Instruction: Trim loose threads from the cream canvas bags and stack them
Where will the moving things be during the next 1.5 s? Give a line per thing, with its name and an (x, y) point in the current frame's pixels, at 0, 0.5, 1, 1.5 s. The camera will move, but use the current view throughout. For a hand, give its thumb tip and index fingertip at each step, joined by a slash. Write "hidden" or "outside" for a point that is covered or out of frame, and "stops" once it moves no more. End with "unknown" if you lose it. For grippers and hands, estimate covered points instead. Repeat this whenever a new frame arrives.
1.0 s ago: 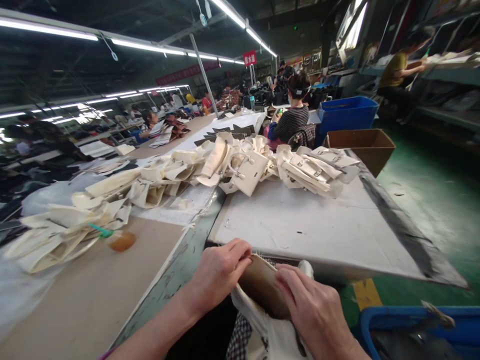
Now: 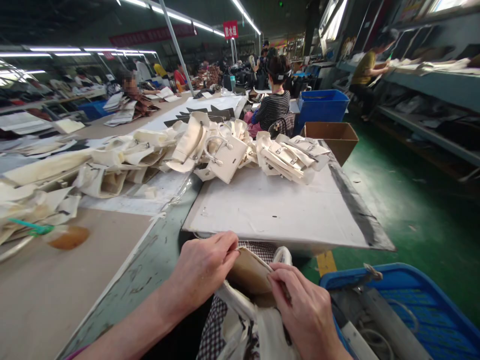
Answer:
cream canvas bag: (257, 306) (260, 304) (264, 305) (265, 312)
right hand: (281, 277)/(272, 283) (289, 283)/(282, 286) (295, 287)/(287, 292) (294, 295)/(287, 300)

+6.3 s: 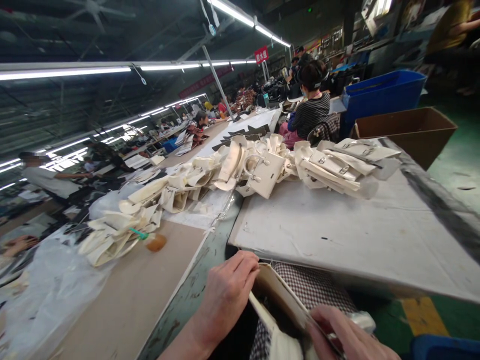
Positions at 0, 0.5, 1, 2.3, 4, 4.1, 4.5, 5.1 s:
cream canvas bag: (283, 322) (281, 325) (285, 333) (293, 331) (303, 340) (304, 341) (299, 343) (298, 336)
left hand: (255, 269)/(261, 271) (253, 270)/(259, 275) (255, 271)/(258, 278) (278, 276)/(281, 282) (274, 280)/(283, 287) (274, 280)/(283, 288) (271, 288)/(279, 295) (269, 277)/(279, 281)

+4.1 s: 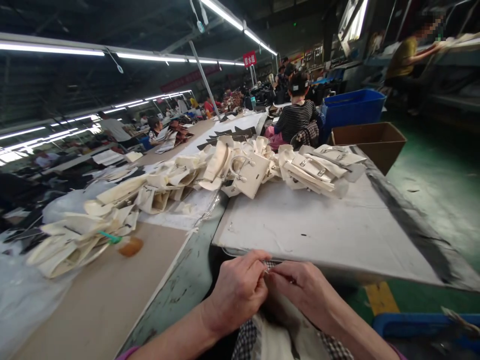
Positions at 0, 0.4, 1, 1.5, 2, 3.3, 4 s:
cream canvas bag: (283, 328) (280, 332) (279, 324) (279, 323) (282, 325) (293, 325) (301, 334)
left hand: (258, 275)/(266, 282) (254, 282)/(262, 289) (253, 272)/(262, 276) (254, 269)/(257, 276) (261, 272)/(261, 277) (262, 274)/(260, 283) (264, 298)/(270, 304)

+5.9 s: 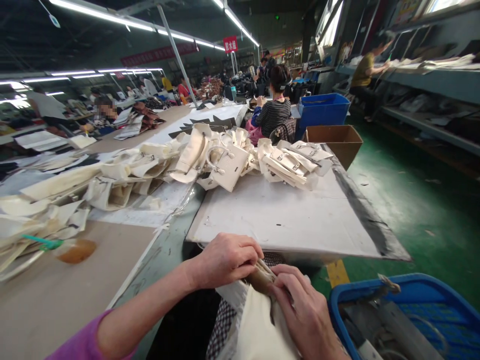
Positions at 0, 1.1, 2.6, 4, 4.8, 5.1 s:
cream canvas bag: (259, 316) (256, 332) (248, 305) (247, 301) (251, 310) (250, 310)
left hand: (254, 265)/(254, 272) (252, 276)/(249, 264) (225, 266)/(232, 264) (240, 260)/(234, 245) (230, 262)/(231, 270) (230, 262)/(233, 268)
right hand: (279, 284)/(276, 293) (264, 294)/(262, 278) (254, 272)/(249, 278) unknown

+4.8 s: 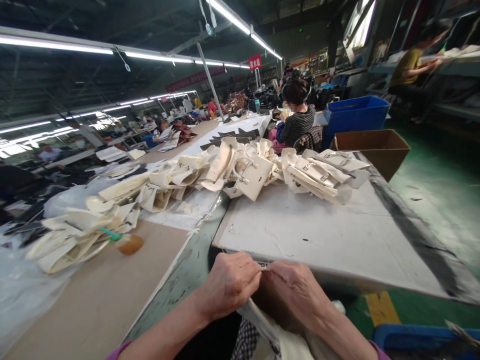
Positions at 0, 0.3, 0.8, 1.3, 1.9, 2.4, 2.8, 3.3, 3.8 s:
cream canvas bag: (281, 326) (279, 326) (287, 339) (287, 334) (284, 304) (277, 287) (290, 295) (288, 299) (288, 309)
left hand: (259, 272)/(259, 280) (258, 271)/(261, 278) (270, 277)/(264, 287) (257, 271)/(257, 279) (253, 252)/(254, 255) (249, 242)/(251, 245) (258, 250)/(261, 252) (261, 255)/(262, 255) (267, 260)/(268, 267)
right hand: (271, 273)/(277, 292) (273, 275)/(276, 292) (274, 283)/(272, 292) (275, 276)/(276, 291) (273, 252)/(275, 265) (268, 239)/(269, 252) (279, 252)/(282, 264) (278, 252)/(276, 263) (284, 262)/(286, 277)

